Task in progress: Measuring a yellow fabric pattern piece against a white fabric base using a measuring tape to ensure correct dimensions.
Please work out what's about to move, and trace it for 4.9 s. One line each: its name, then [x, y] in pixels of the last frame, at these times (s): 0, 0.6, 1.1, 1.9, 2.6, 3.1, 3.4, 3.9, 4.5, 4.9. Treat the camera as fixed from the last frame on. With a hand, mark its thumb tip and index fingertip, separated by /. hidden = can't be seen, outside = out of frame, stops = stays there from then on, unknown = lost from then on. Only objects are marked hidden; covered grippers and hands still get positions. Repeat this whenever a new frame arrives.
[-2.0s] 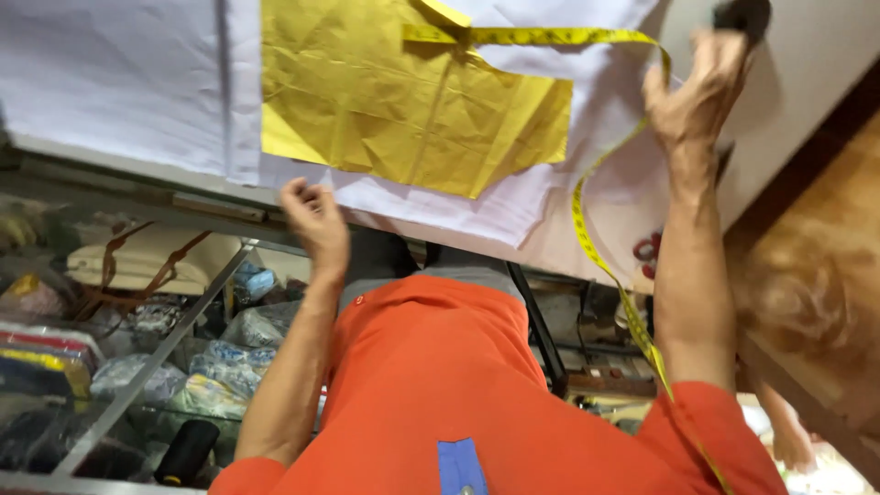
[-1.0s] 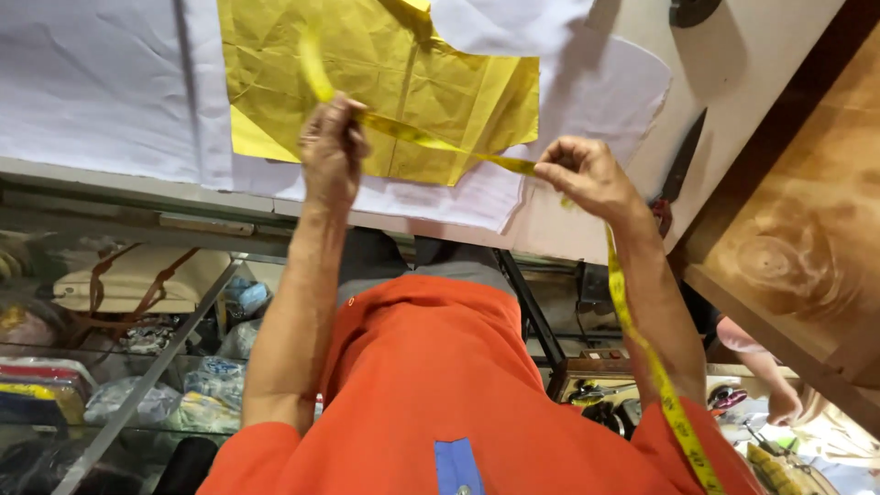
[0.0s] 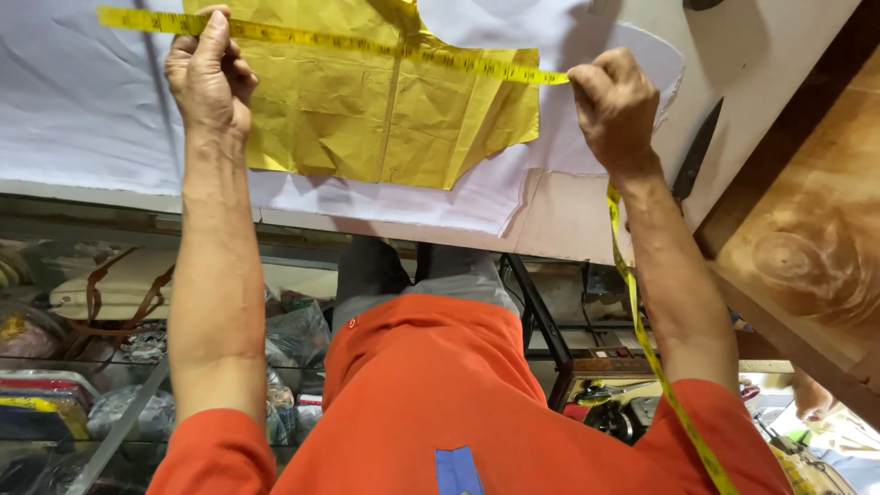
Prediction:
yellow measuring tape: [502, 70] [495, 62] [489, 68] [493, 56] [489, 56] [475, 61] [470, 53] [473, 54] [469, 46] [488, 54]
left hand: [219, 12]/[218, 19] [205, 5]/[204, 21] [185, 0]/[183, 14] outside/[189, 16] outside/[188, 23] [194, 12]/[164, 27] outside/[173, 12] outside outside [192, 10]/outside
right hand: [574, 69]/[578, 77] [591, 68]/[583, 71] [559, 79]/[558, 77] [569, 67]/[571, 56] [552, 62]/[568, 61] [535, 64]/[574, 66] [545, 64]/[575, 67] stops

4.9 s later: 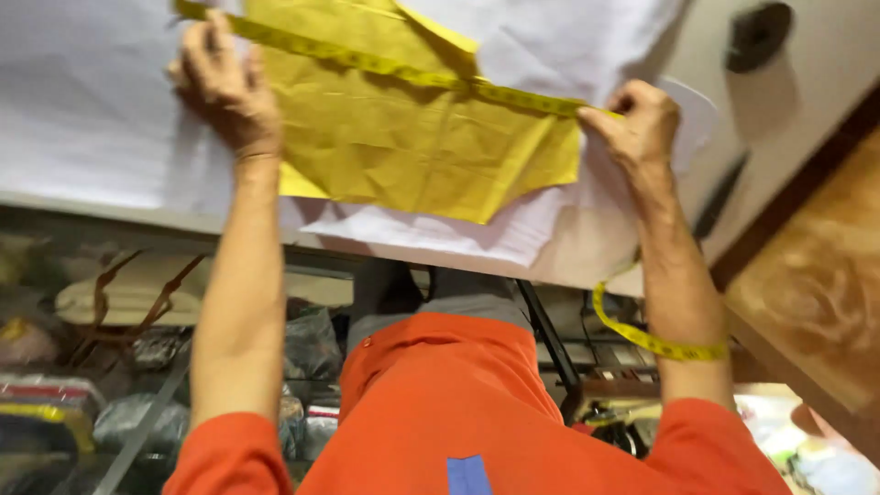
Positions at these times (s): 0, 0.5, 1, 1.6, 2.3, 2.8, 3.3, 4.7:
yellow measuring tape: [529, 100] [516, 95] [512, 92] [511, 91] [532, 85] [607, 250] [646, 314] [488, 224]
yellow paper pattern piece: [413, 117] [413, 117] [413, 117] [413, 117] [402, 110] [476, 79] [711, 74] hidden
left hand: [249, 50]/[212, 13] [242, 48]/[200, 13] [244, 43]/[192, 10] [245, 43]/[192, 10] [263, 147]/[229, 149] [363, 98]/[354, 77] [601, 98]/[595, 81] [295, 183]/[287, 180]
right hand: [580, 107]/[607, 113] [577, 105]/[600, 109] [579, 104]/[599, 107] [581, 102]/[601, 107] [592, 105]/[618, 120] [641, 304]/[643, 295] [663, 419]/[665, 404] [556, 246]/[550, 250]

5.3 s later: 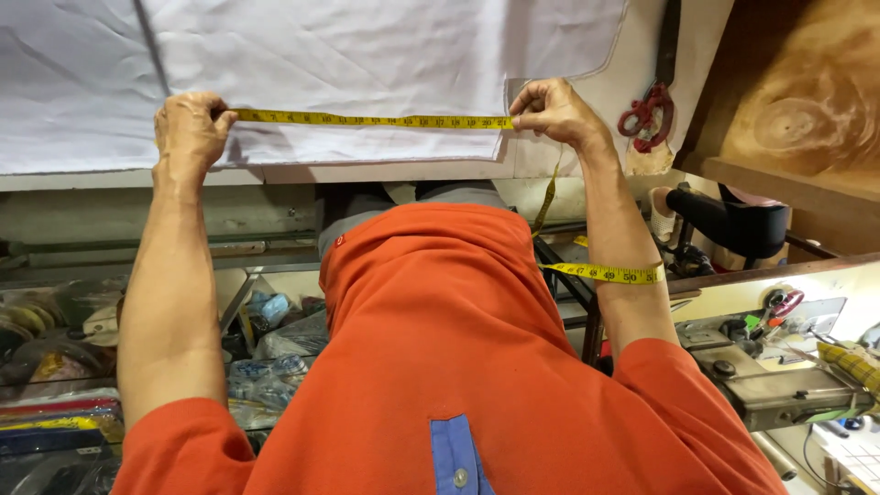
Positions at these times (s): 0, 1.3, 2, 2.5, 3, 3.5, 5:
large white fabric: [282, 66] [282, 66] [282, 66] [282, 66] [282, 66] [391, 82] [398, 82]
left hand: [233, 113]/[229, 111] [219, 111]/[214, 109] [184, 111]/[175, 103] [327, 151]/[288, 110] [423, 175]/[424, 177] [478, 133]/[487, 133] [491, 130]/[492, 134]
right hand: [512, 125]/[511, 116] [516, 114]/[517, 104] [510, 111]/[517, 104] [506, 117]/[509, 116] [507, 112]/[509, 113] [517, 105]/[523, 106] [514, 117]/[518, 116]

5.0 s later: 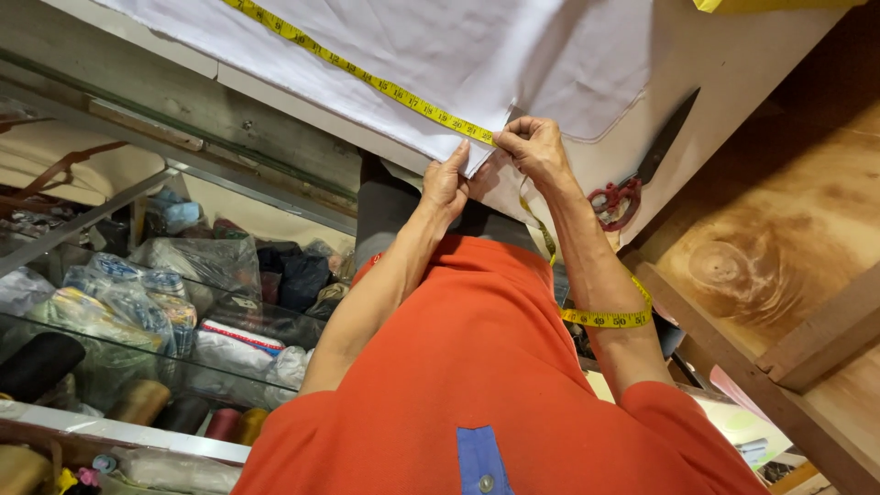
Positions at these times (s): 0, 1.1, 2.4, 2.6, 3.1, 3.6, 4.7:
yellow measuring tape: [426, 110] [430, 106] [435, 114] [433, 112] [428, 108] [427, 104] [501, 133]
yellow paper pattern piece: [770, 4] [770, 4] [770, 4] [770, 4] [770, 4] [770, 4] outside
large white fabric: [399, 41] [401, 32] [423, 54] [425, 53] [412, 47] [407, 28] outside
left hand: [468, 138]/[468, 142] [474, 142]/[471, 149] [468, 137]/[468, 139] [471, 130]/[468, 132] [471, 131]/[467, 130] [470, 132]/[467, 131] outside
right hand: [494, 136]/[498, 137] [498, 136]/[504, 134] [497, 135]/[507, 138] [497, 135]/[505, 139] [494, 137]/[500, 138] [493, 134]/[499, 138] [550, 196]/[546, 200]

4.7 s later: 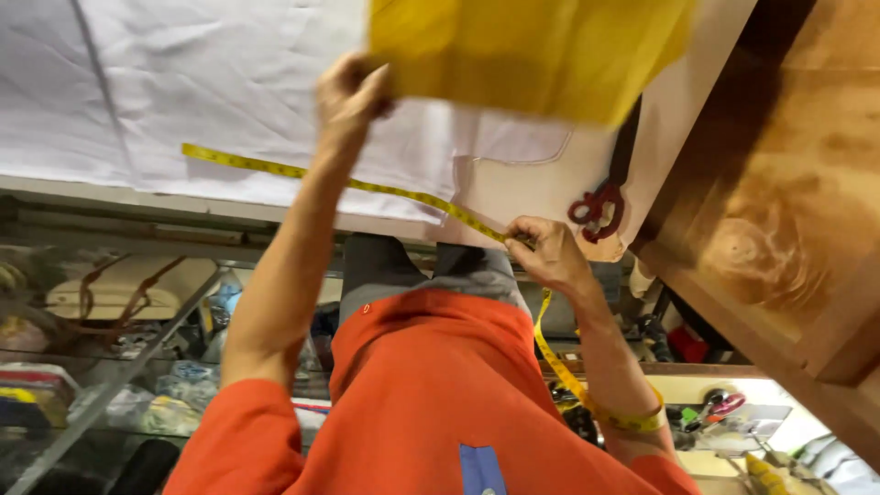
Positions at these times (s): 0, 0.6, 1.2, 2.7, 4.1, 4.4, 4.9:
yellow measuring tape: [440, 203] [376, 211] [447, 250] stops
yellow paper pattern piece: [523, 48] [283, 97] [243, 104] [270, 109] [239, 103] [229, 102] [289, 88]
large white fabric: [254, 96] [254, 96] [254, 96] [254, 96] [83, 52] [72, 54] [120, 10]
left hand: [387, 66]/[383, 69] [177, 129]/[174, 126] [164, 132]/[163, 138] [175, 135]/[169, 144] [160, 142]/[129, 136] [162, 140]/[128, 134] [94, 124]/[54, 105]
right hand: [509, 243]/[507, 246] [418, 268]/[425, 267] [435, 144]/[450, 142] [451, 172]/[463, 175] [462, 119]/[469, 153] [471, 121]/[475, 144] [461, 117]/[476, 126]

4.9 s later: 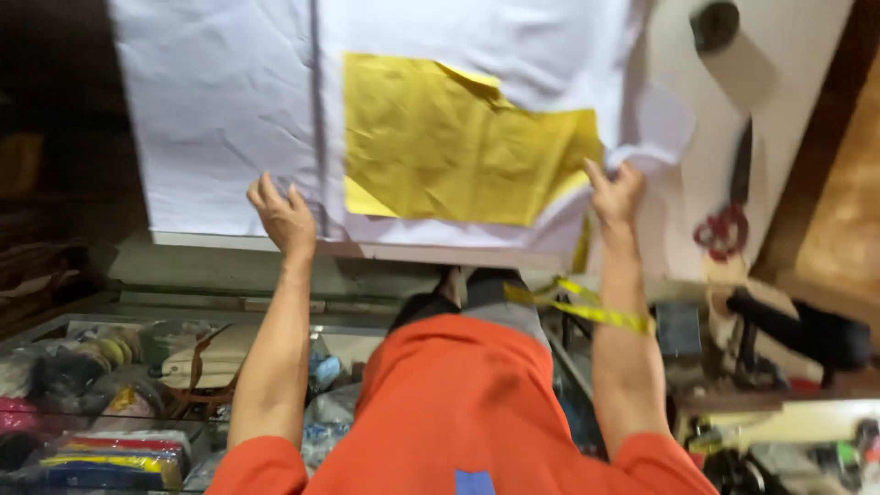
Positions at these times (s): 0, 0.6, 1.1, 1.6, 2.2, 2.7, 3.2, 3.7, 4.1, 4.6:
yellow paper pattern piece: [461, 148] [578, 139] [582, 163] [584, 194] [574, 195] [566, 205] [570, 201] [617, 193] [599, 188] [531, 206]
large white fabric: [337, 103] [397, 101] [360, 103] [382, 101] [405, 87] [392, 63] [381, 56] [387, 81] [389, 79] [392, 51]
left hand: [296, 190]/[273, 176] [251, 167]/[247, 160] [14, 157]/[1, 146] outside outside outside outside unknown
right hand: [587, 163]/[599, 169] [703, 163]/[706, 168] [703, 170]/[706, 176] [691, 189]/[694, 194] [685, 189]/[693, 186] [681, 190]/[689, 190] [680, 183]/[688, 179] [699, 191]/[700, 195] [680, 188]/[684, 185] [621, 201]/[623, 207]

